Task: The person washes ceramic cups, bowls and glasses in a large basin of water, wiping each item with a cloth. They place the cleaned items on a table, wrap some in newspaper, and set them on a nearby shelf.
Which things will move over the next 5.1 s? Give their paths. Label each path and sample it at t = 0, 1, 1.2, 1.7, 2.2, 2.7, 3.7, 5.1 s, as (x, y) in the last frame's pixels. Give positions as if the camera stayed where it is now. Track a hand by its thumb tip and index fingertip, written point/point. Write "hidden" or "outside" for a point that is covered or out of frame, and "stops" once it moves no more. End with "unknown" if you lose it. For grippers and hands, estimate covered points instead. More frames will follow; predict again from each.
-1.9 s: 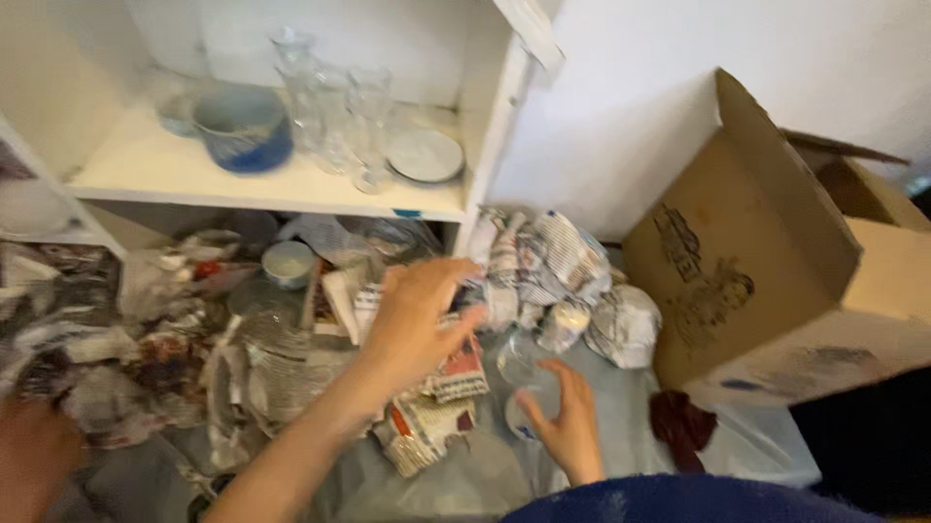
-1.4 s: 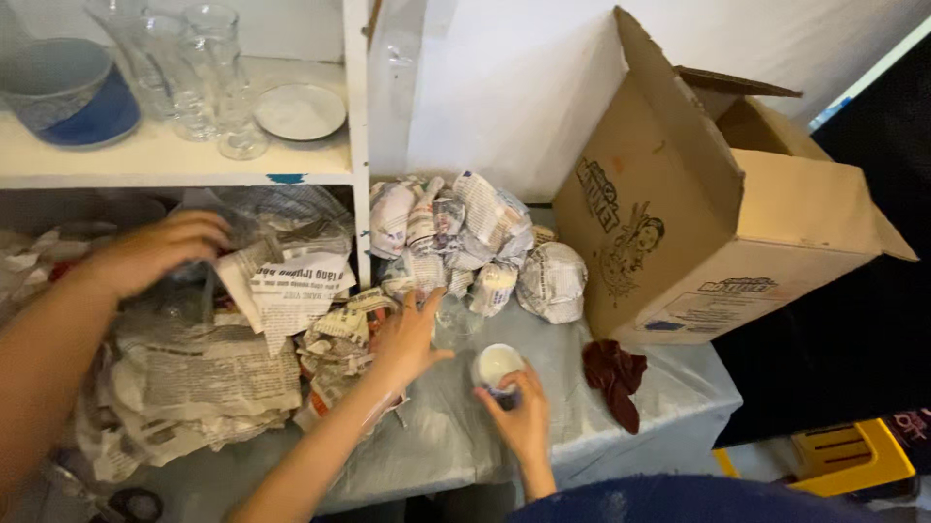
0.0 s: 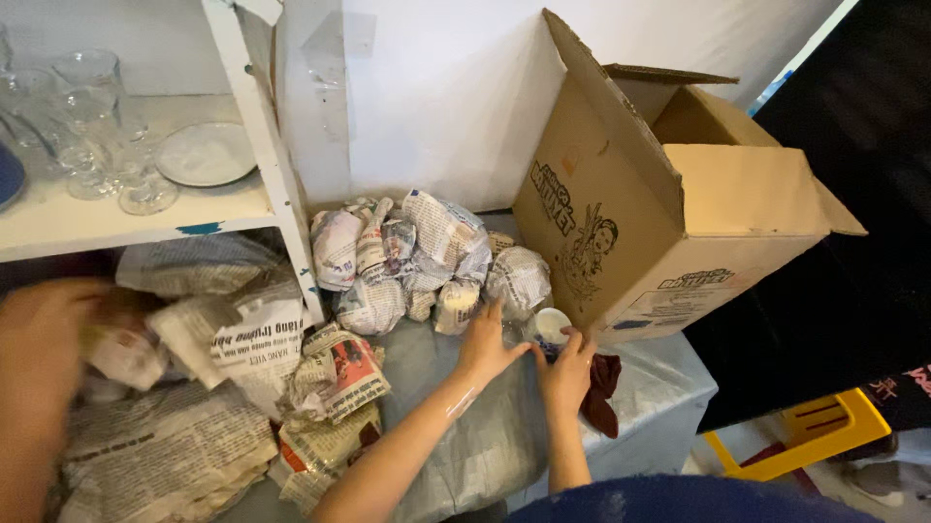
newspaper wrapping sheet: (518, 279) (515, 270) (521, 265) (515, 301) (457, 407) (462, 409) (470, 429) (468, 416)
left hand: (528, 348)/(498, 298) (496, 381)/(475, 336) (495, 382)/(475, 339) (501, 318)/(472, 278) (427, 397)/(433, 364) (439, 390)/(438, 360) (457, 408)/(454, 381) (438, 395)/(445, 371)
right hand: (534, 345)/(566, 331) (506, 278)/(537, 242) (510, 269)/(546, 238) (549, 306)/(522, 294) (503, 434)/(511, 390) (489, 411)/(494, 404) (488, 443)/(494, 433) (479, 434)/(492, 399)

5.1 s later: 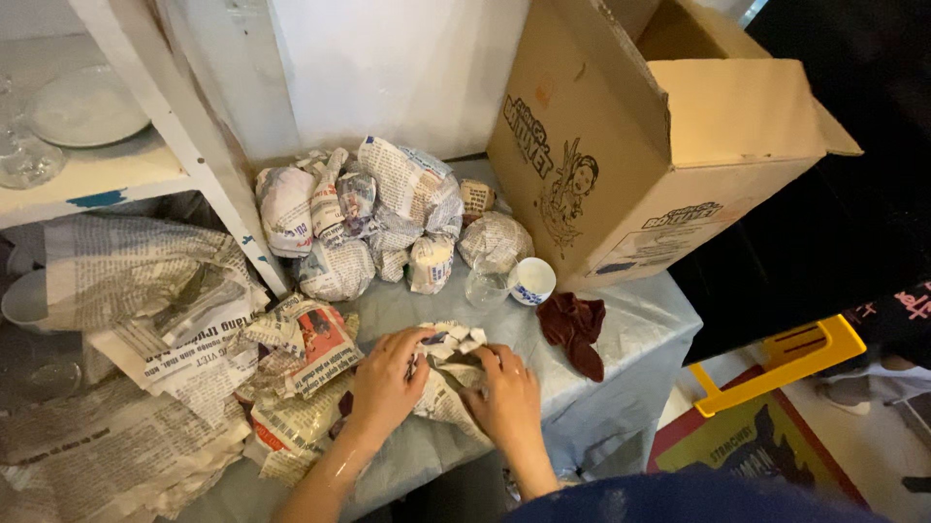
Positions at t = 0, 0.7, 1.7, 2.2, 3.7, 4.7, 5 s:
white scalloped bowl: hidden (445, 361) (568, 362) (510, 352) stops
newspaper wrapping sheet: (451, 378) (460, 376) (377, 303) (377, 305) (401, 386) (429, 406) (427, 399)
left hand: (422, 355)/(426, 331) (416, 349)/(418, 329) (279, 317)/(276, 306) (286, 346)/(290, 327) (365, 381)/(349, 333) (451, 393)/(431, 342) (419, 458)/(428, 392)
right hand: (467, 390)/(477, 354) (517, 365)/(534, 361) (587, 376)/(583, 360) (545, 345)/(552, 337) (466, 470)/(478, 437) (463, 501)/(469, 486) (464, 492)/(474, 473)

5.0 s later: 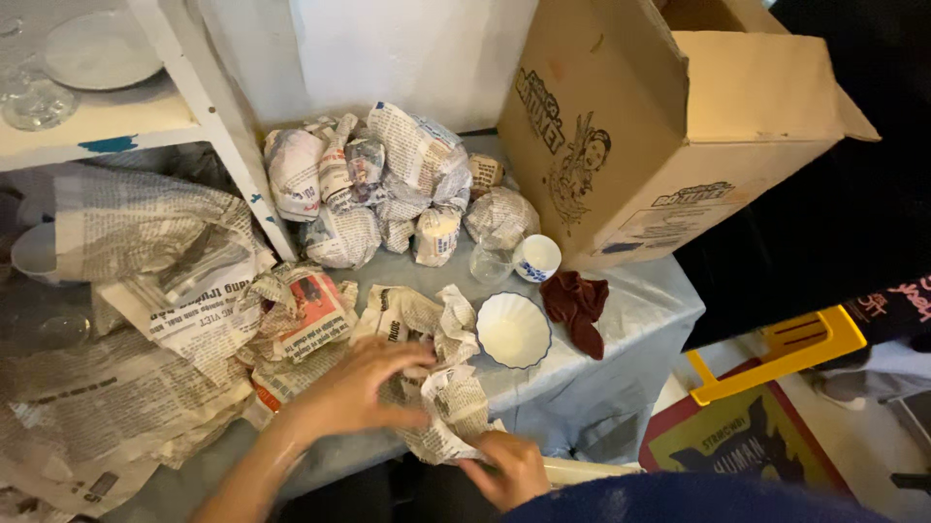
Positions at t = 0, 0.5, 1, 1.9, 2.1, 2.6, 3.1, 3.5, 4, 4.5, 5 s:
newspaper wrapping sheet: (426, 370) (419, 384) (414, 364) (411, 353) (409, 344) (429, 381) (431, 381) (441, 379) (430, 357) (432, 359) (274, 291)
left hand: (417, 425)/(428, 364) (365, 393)/(354, 392) (351, 327)/(344, 318) (438, 403)/(430, 341) (434, 404)/(426, 361) (402, 443)/(411, 410) (397, 427)/(408, 389) (422, 382)/(402, 353) (407, 390)/(397, 352) (408, 394)/(402, 363) (285, 311)/(268, 278)
right hand: (460, 462)/(470, 444) (482, 416)/(449, 387) (470, 425)/(475, 396) (435, 431)/(441, 388) (434, 422)/(445, 373) (496, 450)/(472, 412) (437, 451)/(453, 388) (459, 413)/(470, 394) (466, 433)/(498, 387) (448, 366)/(450, 339) (337, 375)/(333, 283)

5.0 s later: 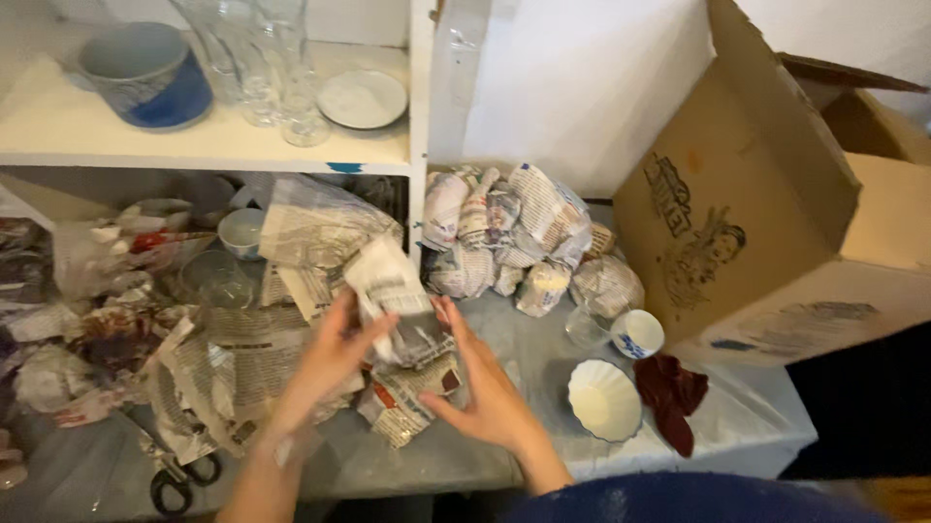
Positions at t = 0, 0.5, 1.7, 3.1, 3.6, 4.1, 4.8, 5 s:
white scalloped bowl: (605, 400) (605, 400) (605, 400) (605, 400) (605, 400) (605, 400) (560, 397) (557, 405)
newspaper wrapping sheet: (393, 302) (357, 220) hidden hidden hidden hidden hidden hidden
crumpled newspaper with red picture: (429, 363) (433, 332) (512, 394) hidden hidden hidden hidden hidden
crumpled yellowish newspaper: (400, 407) (404, 396) (471, 391) hidden hidden hidden hidden hidden
newspaper sheet with bold headline: (308, 291) (308, 291) (308, 291) (374, 269) (368, 272) (381, 290) stops
gray newspaper sheet with dense print: (320, 225) (279, 245) (297, 245) (285, 255) (292, 258) (299, 245) stops
left hand: (394, 322)/(385, 289) (361, 197)/(338, 168) (485, 388)/(479, 358) (340, 167)/(314, 147) (384, 202)/(377, 188) (404, 231)/(388, 196) (534, 400)/(532, 374) (521, 400)/(529, 366)
right hand: (426, 393)/(449, 308) (408, 427)/(404, 354) (525, 404)/(541, 378) (382, 315)/(368, 279) (368, 299)/(365, 268) (412, 349)/(410, 326) (572, 426)/(578, 402) (560, 431)/(578, 403)

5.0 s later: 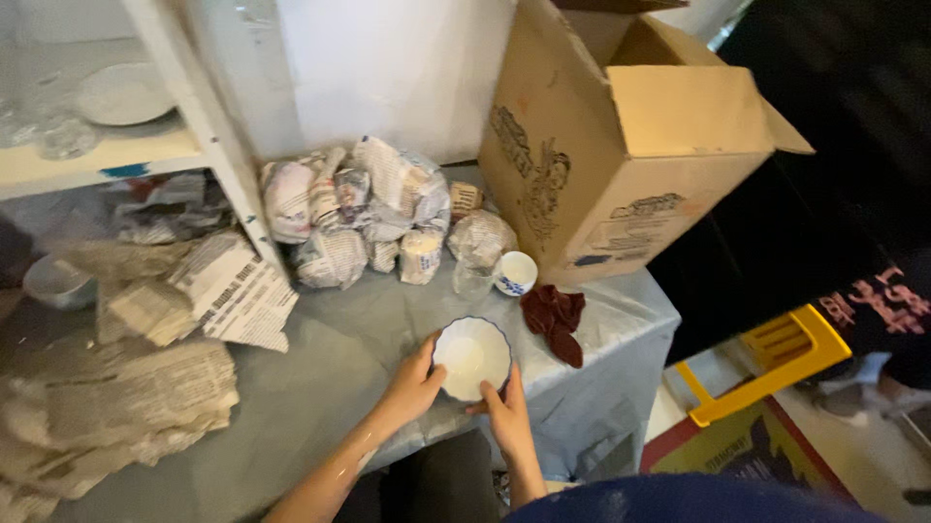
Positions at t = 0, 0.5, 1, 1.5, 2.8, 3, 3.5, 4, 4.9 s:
white scalloped bowl: (471, 359) outside outside outside hidden hidden hidden hidden hidden
dark red cloth: (554, 320) (554, 320) (554, 320) (559, 314) outside (667, 514) outside (658, 513) (653, 512)
left hand: (442, 366)/(442, 332) (551, 507)/(561, 472) outside/(599, 505) (535, 339)/(535, 308) outside (595, 507)/(613, 494) outside (593, 508)/(607, 499) (589, 516)/(605, 505)
right hand: (484, 381)/(495, 351) outside/(625, 516) outside outside outside outside outside outside outside

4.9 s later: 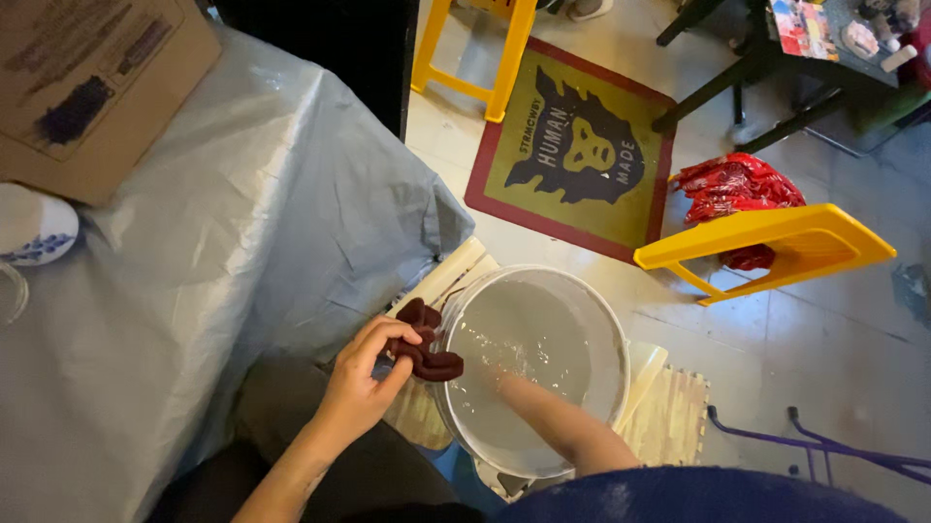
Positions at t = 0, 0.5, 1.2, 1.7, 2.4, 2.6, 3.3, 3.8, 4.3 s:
white scalloped bowl: hidden (509, 329) (555, 312) (520, 337) (489, 332) (506, 344) (507, 358) (508, 349) (518, 344)
dark red cloth: (423, 344) (455, 335) (448, 339) (460, 324) (536, 355) (597, 348) (527, 344) (531, 343) (572, 354)
left hand: (407, 358)/(411, 340) (438, 318)/(441, 303) (432, 319)/(439, 310) (490, 344)/(484, 316) (468, 329)/(458, 308) (496, 336)/(478, 323) (505, 349)/(502, 321) (499, 344)/(496, 313) (495, 345)/(502, 318)
right hand: (468, 367)/(466, 359) (533, 328)/(539, 319) (581, 340)/(590, 325) (548, 342)/(560, 359) (553, 339)/(553, 324) (618, 361)/(651, 347) (513, 343)/(528, 317) (518, 341)/(527, 325) (580, 349)/(577, 325)

